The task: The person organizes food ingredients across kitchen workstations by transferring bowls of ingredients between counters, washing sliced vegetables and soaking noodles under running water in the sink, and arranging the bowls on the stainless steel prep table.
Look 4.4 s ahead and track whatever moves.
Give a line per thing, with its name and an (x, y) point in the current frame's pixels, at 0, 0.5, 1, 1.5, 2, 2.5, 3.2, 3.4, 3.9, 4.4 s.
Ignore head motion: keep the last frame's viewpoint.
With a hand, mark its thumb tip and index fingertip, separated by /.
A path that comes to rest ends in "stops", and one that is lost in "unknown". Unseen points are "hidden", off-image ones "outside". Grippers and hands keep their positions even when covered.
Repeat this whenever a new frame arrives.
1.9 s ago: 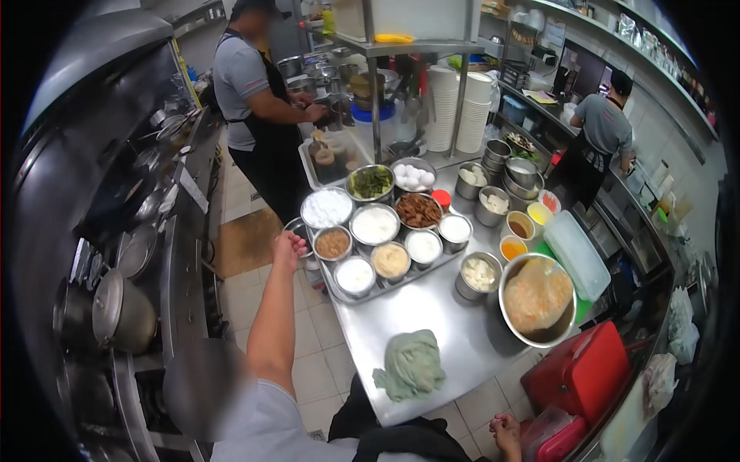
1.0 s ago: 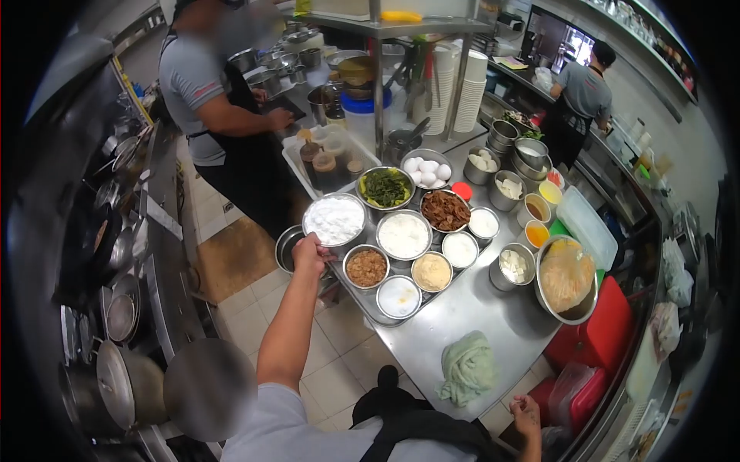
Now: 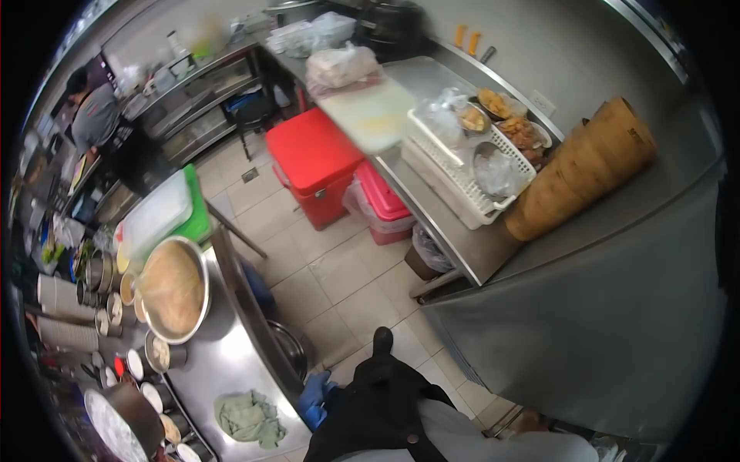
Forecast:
steel container of bright white starch: (118, 424) (292, 185) (366, 89) (410, 55) (432, 68) (435, 70) (435, 70) (435, 70) (435, 70) hidden
small bowl of orange fried pieces: (498, 104) (498, 104) (498, 104) (498, 104) (498, 104) (498, 104) (508, 91) (526, 97) hidden hidden
left hand: (125, 447)/(123, 430) (264, 218)/(273, 197) (338, 102)/(344, 101) (396, 57)/(391, 58) (424, 70)/(420, 72) (396, 68)/(397, 72) (294, 109)/(295, 113) (294, 106)/(294, 110) (255, 122)/(251, 120) (255, 179)/(256, 194)
right hand: (487, 402)/(486, 407) (486, 368)/(484, 372) (469, 330)/(468, 331) (432, 246)/(437, 246) (472, 188)/(482, 199) (493, 89)/(496, 85) (493, 94)/(493, 96) (511, 94)/(510, 95) (528, 116)/(532, 117) outside

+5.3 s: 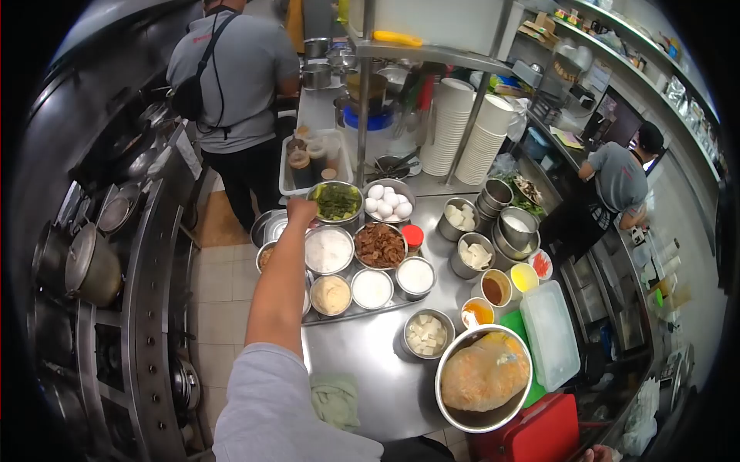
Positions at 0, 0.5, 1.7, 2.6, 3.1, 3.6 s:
steel bowl of leafy greens: (335, 201) (331, 180) (339, 189) (385, 364) (393, 385) (326, 342)
steel container of off-white granules: hidden (336, 212) (340, 212) (369, 336) (390, 413) (391, 384)
left hand: (312, 201)/(313, 205) (305, 184)/(302, 183) (317, 191)/(317, 193) (356, 346)/(361, 340) (360, 373)/(363, 369) (307, 349)/(310, 344)
right hand: (589, 450)/(595, 447) (583, 427)/(589, 423) (577, 435)/(583, 433) (425, 427)/(423, 414) (420, 411)/(429, 396) (417, 405)/(420, 406)

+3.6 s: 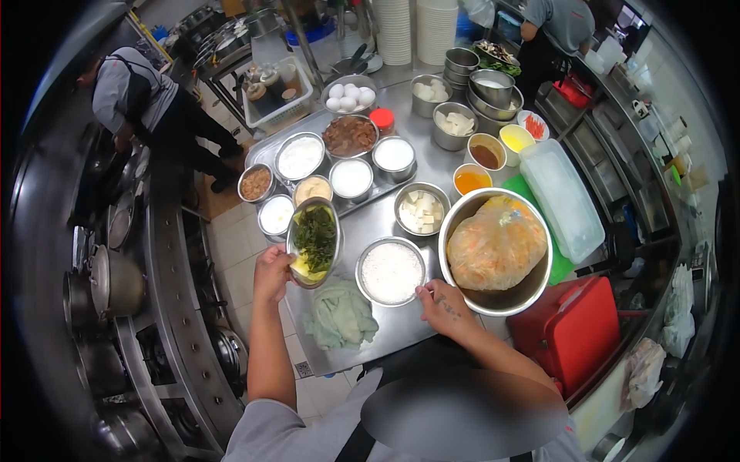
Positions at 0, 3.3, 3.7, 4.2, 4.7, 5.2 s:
steel bowl of leafy greens: (313, 241) (366, 244) stops
steel container of off-white granules: (391, 271) hidden hidden hidden outside outside
steel container of white eggs: (349, 97) hidden (349, 82) (366, 5) (635, 231) (654, 415)

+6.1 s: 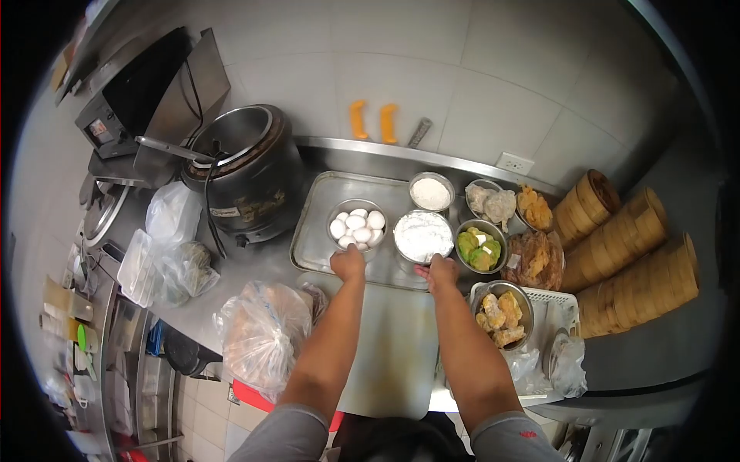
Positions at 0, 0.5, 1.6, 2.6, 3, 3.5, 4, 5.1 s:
left hand: (350, 241)/(352, 250) (359, 269)/(356, 261) unknown
right hand: (434, 251)/(433, 252) (386, 239)/(386, 250) outside outside outside unknown

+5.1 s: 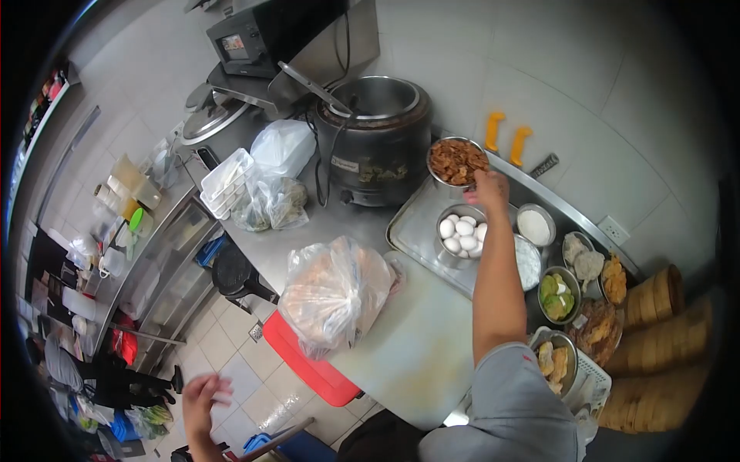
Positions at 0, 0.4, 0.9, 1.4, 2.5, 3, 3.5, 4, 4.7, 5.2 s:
steel container of white flour: hidden hidden hidden hidden hidden hidden (278, 414) (497, 169) hidden hidden
left hand: (211, 379)/(217, 376) outside outside unknown
right hand: (477, 169)/(473, 177) (471, 177)/(471, 185) (413, 171)/(414, 171) outside unknown

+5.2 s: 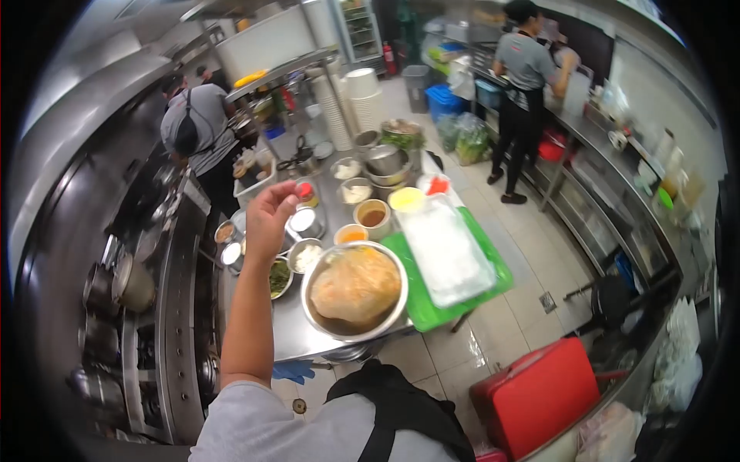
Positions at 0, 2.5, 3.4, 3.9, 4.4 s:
left hand: (281, 200)/(281, 188) (602, 345)/(595, 349) unknown

